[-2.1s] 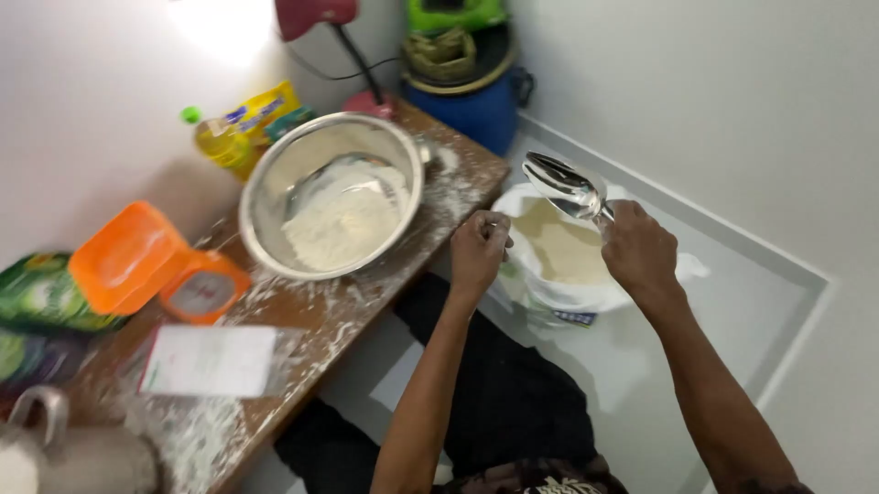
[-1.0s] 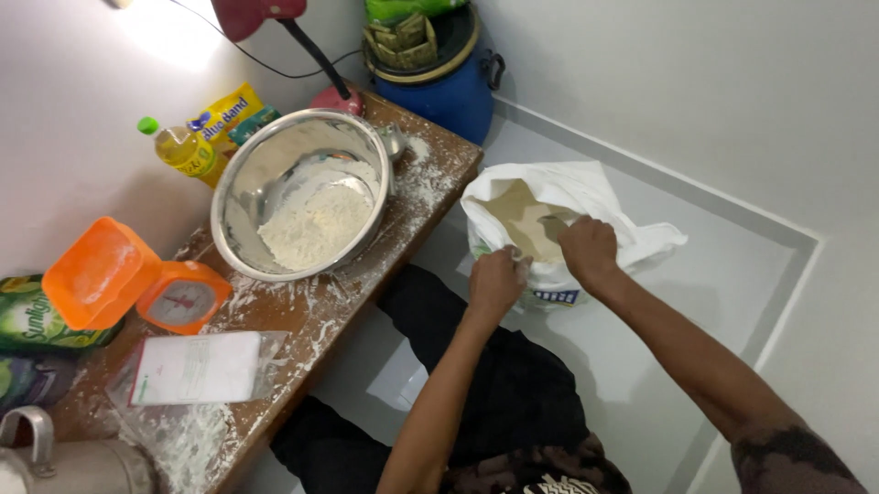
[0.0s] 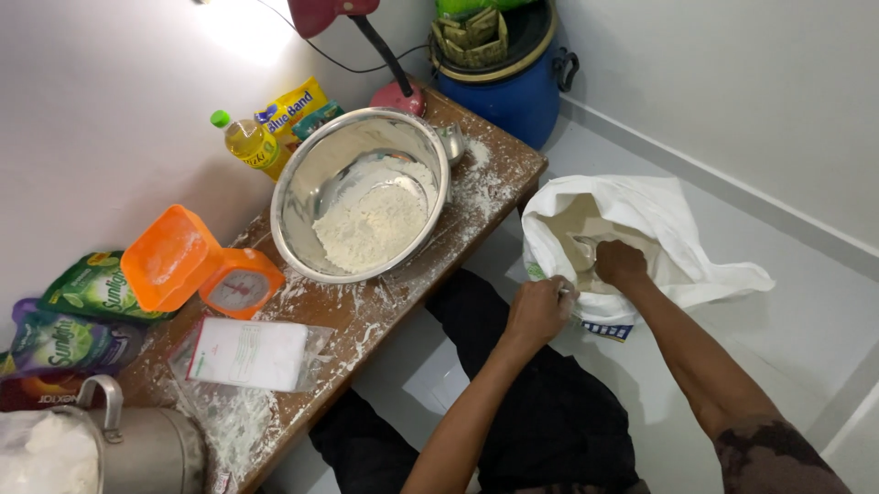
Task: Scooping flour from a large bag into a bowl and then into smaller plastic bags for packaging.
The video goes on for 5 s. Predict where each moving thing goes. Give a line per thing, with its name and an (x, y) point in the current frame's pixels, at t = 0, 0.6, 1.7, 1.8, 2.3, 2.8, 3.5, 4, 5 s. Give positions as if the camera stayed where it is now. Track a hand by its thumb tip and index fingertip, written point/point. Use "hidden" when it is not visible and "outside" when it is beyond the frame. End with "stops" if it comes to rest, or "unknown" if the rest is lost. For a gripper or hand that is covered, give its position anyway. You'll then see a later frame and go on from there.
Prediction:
metal scoop: (588, 247) (585, 242) (596, 251) (602, 252) (620, 239) (592, 216) (441, 186) (389, 200) (361, 206)
left hand: (562, 294)/(569, 293) (567, 294)/(569, 294) (572, 298)/(574, 294) (574, 296)/(576, 291) (575, 289)/(569, 281) (544, 265)/(546, 265) (405, 250)/(411, 247) (349, 267)/(355, 265) (331, 275)/(336, 270)
right hand: (606, 263)/(608, 268) (600, 258)/(600, 249) (629, 280)/(630, 269) (634, 282)/(637, 271) (661, 271)/(665, 258) (634, 248)/(639, 235) (483, 199)/(487, 191) (428, 206)/(434, 197) (395, 196)/(403, 194)

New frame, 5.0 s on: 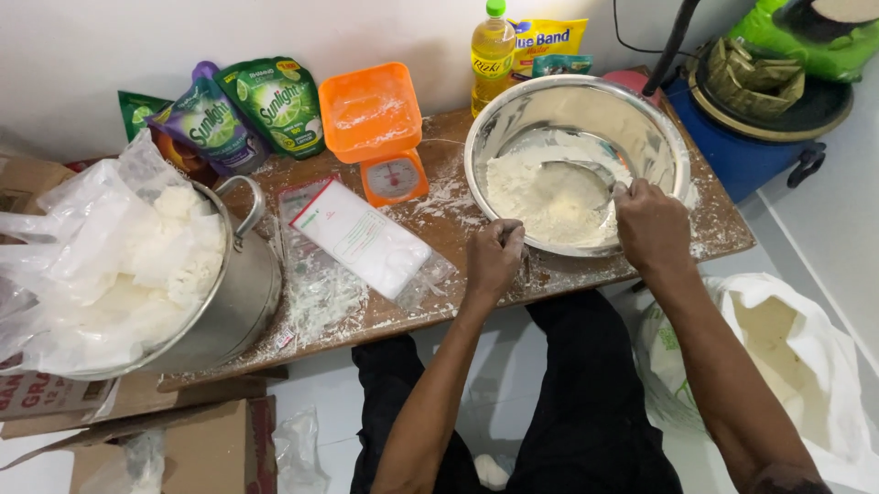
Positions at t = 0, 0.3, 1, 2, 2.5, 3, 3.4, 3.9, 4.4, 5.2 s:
metal scoop: (577, 182) (578, 180) (587, 174) (653, 177) (806, 259) outside (835, 438) (806, 397) (773, 395) (730, 362)
large white flour sack: (755, 368) (755, 368) (755, 368) (755, 368) (755, 368) (755, 368) (742, 380) (752, 373) (755, 378) (767, 390)
left hand: (523, 232)/(524, 228) (524, 233)/(525, 228) (525, 234)/(526, 231) (570, 231)/(570, 227) (690, 271)/(691, 269) (787, 345)/(785, 341) (758, 402)/(740, 378) (739, 411)/(722, 398) (729, 410)/(719, 407) (730, 416)/(717, 414)
right hand: (625, 196)/(629, 199) (625, 197)/(618, 187) (632, 189)/(630, 187) (710, 209)/(707, 216) outside/(867, 307) outside outside (831, 428)/(836, 438) (790, 428)/(797, 433) (748, 393)/(744, 401)

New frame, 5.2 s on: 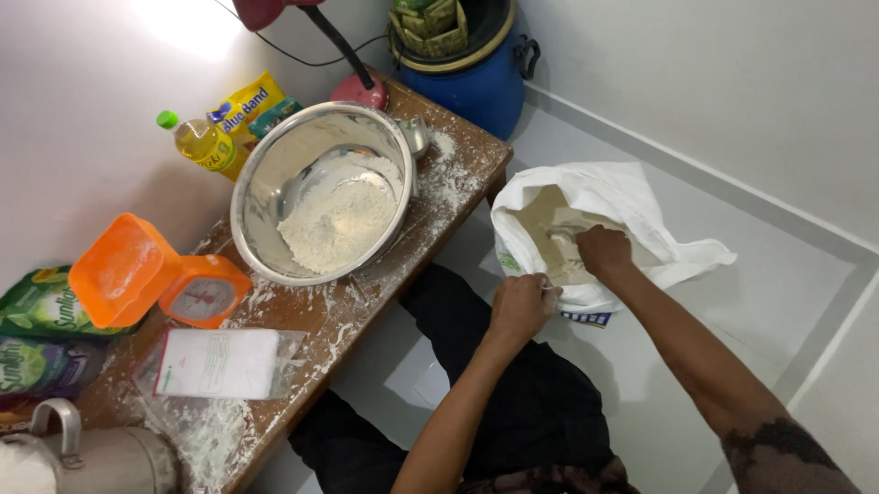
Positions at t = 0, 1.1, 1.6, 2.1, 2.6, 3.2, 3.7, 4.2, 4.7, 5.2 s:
metal scoop: (567, 233) (553, 238) (547, 224) (557, 227) (574, 230) (575, 211) (478, 171) (365, 190) (349, 190) (315, 202)
left hand: (548, 289)/(545, 292) (549, 291)/(545, 294) (549, 289)/(542, 293) (544, 289)/(543, 280) (548, 276)/(544, 265) (531, 264)/(530, 261) (431, 241)/(435, 233) (315, 258)/(321, 254) (294, 294)/(298, 290) (302, 342)/(306, 335)
right hand: (593, 247)/(595, 255) (569, 252)/(569, 251) (571, 239)/(572, 234) (588, 250)/(591, 240) (613, 257)/(614, 245) (615, 244)/(618, 230) (520, 199)/(521, 182) (393, 201)/(398, 187) (384, 187)/(388, 181) (331, 202)/(340, 198)

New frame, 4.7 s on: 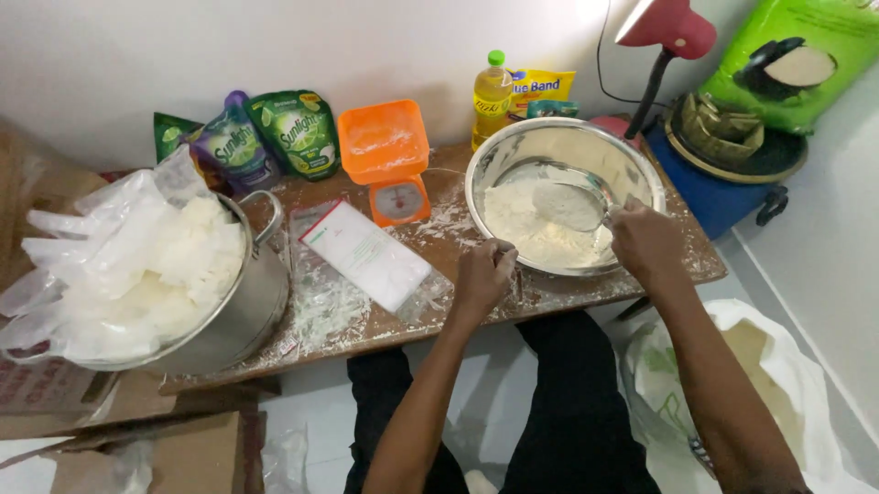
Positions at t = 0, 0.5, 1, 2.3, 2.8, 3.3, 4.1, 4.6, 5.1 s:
metal scoop: (573, 204) (567, 196) (589, 209) (575, 243) (582, 242) stops
left hand: (515, 256)/(513, 255) (481, 295)/(482, 291) (470, 354)/(474, 350) (503, 347)/(507, 344) (516, 327)/(520, 322) (466, 310)/(469, 306) (375, 289)/(374, 283) (373, 286)/(365, 274) (393, 290)/(365, 272)
right hand: (622, 228)/(624, 226) (598, 211)/(605, 214) (633, 237)/(633, 242) (600, 261)/(604, 267) (623, 254)/(624, 261) (542, 252)/(548, 229) (398, 275)/(399, 267) (400, 268)/(403, 265) (400, 265)/(401, 260)

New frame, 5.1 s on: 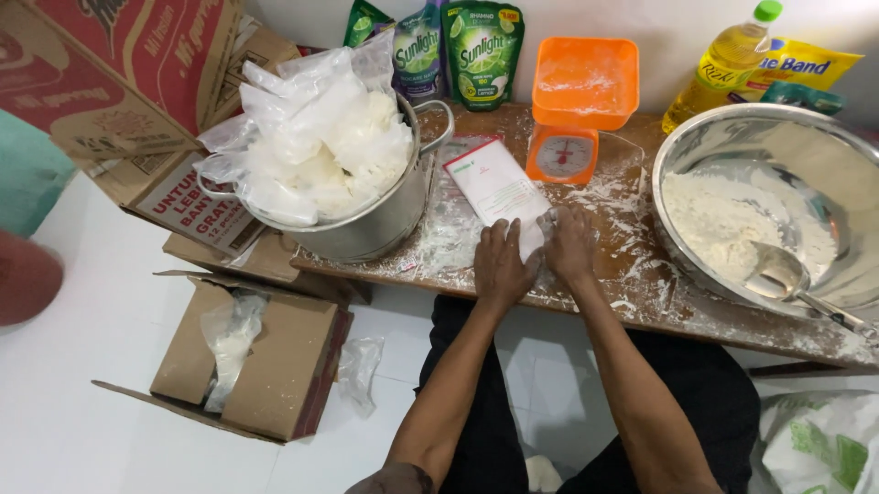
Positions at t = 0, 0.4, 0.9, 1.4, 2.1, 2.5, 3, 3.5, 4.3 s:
small clear plastic bag: (538, 236) (555, 233) (575, 228) (602, 251) (624, 275) (619, 282) (617, 292) (649, 301) (622, 294)
left hand: (540, 252)/(516, 224) (544, 252)/(518, 225) (548, 255)/(516, 223) (587, 247)/(593, 238) (613, 268)/(609, 268) (588, 268)/(557, 237) (559, 264)/(522, 241) (660, 314)/(635, 259) (612, 308)/(609, 301)
right hand: (545, 229)/(548, 224) (567, 211)/(573, 225) (606, 207)/(604, 234) (638, 240)/(630, 230) (677, 330)/(664, 329) (660, 331)/(654, 330) (667, 327)/(662, 338) (653, 312)/(661, 348) (650, 310)/(658, 312)

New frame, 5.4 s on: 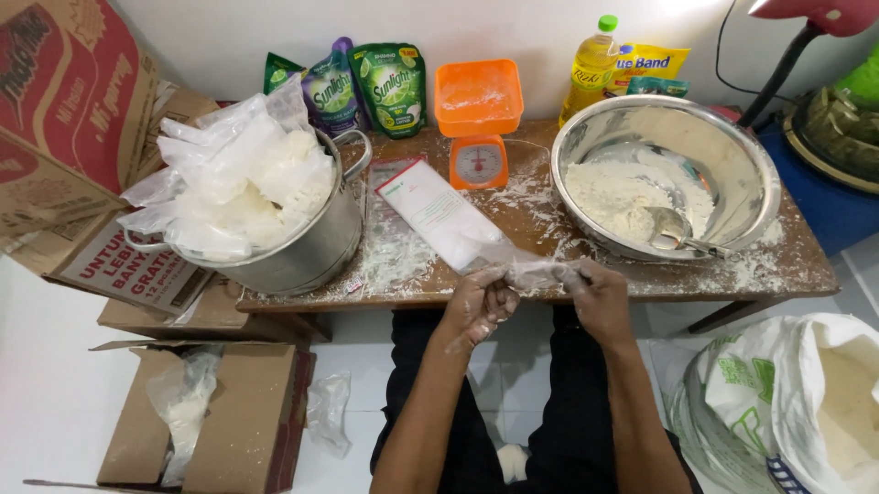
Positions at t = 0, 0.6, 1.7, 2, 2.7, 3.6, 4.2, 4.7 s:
small clear plastic bag: (526, 269) (536, 262) (536, 233) (534, 234) (557, 242) (544, 251) (545, 262) (532, 252)
left hand: (499, 267)/(504, 276) (530, 272)/(509, 246) (546, 252)/(539, 234) (527, 269)/(526, 230) (560, 243)/(536, 223) (528, 248)/(521, 246) (522, 245)/(524, 257) (497, 233)/(504, 244)
right hand: (556, 271)/(565, 288) (573, 250)/(562, 247) (551, 257)/(572, 237) (564, 262)/(577, 231) (582, 245)/(587, 245) (568, 247)/(573, 249) (553, 282)/(571, 247) (564, 232)/(554, 241)

